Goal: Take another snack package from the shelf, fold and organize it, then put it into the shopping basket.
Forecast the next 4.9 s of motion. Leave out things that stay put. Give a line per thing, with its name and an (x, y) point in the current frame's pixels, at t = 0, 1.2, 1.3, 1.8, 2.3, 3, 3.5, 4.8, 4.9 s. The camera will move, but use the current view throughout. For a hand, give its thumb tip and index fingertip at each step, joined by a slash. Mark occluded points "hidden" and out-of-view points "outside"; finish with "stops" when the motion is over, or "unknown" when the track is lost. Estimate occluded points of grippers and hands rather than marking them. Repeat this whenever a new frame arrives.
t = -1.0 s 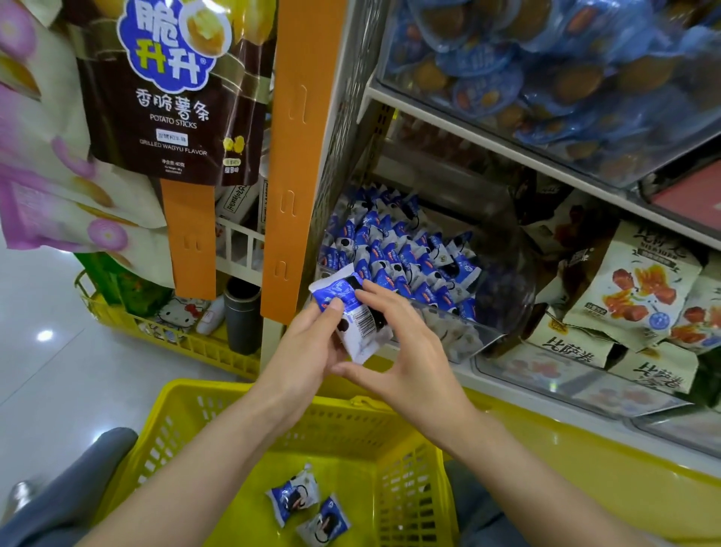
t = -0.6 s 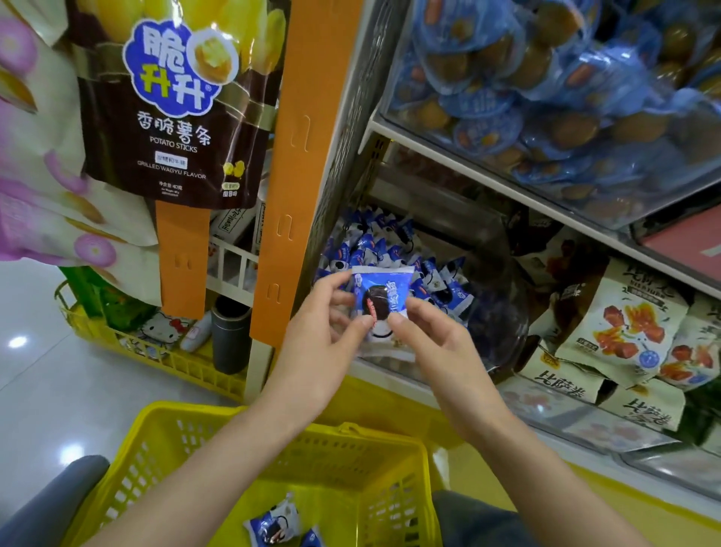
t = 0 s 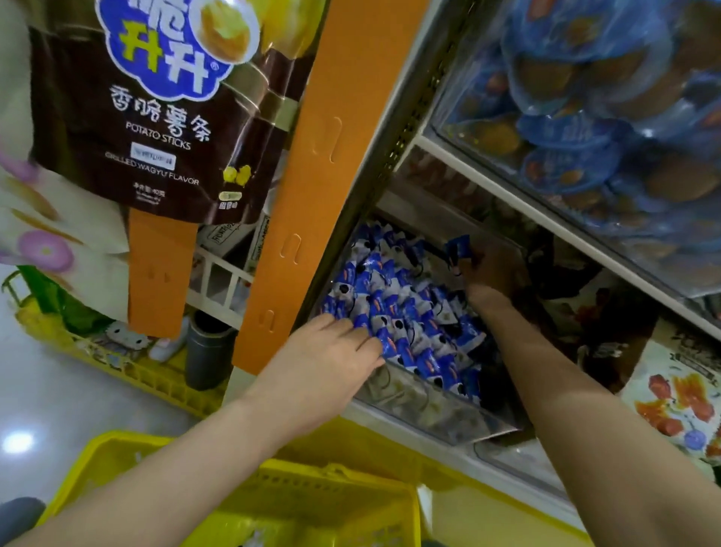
small blue and white snack package: (460, 255) (445, 267) (445, 267) (461, 264) (375, 409) (357, 423) (366, 385) (426, 403) (447, 371)
left hand: (384, 357)/(369, 368) (379, 375)/(368, 371) (379, 375)/(369, 370) (396, 352)/(406, 329) (379, 368)/(380, 386) (353, 358)/(360, 381) (373, 378)/(379, 359) (414, 389)/(431, 338) (421, 383)/(432, 323)
right hand: (464, 254)/(466, 256) (455, 278)/(462, 284) (453, 279)/(460, 285) (481, 246)/(479, 247) (403, 372)/(391, 377) (359, 414)/(374, 391) (360, 427)/(371, 383) (439, 395)/(400, 414) (449, 364)/(421, 375)

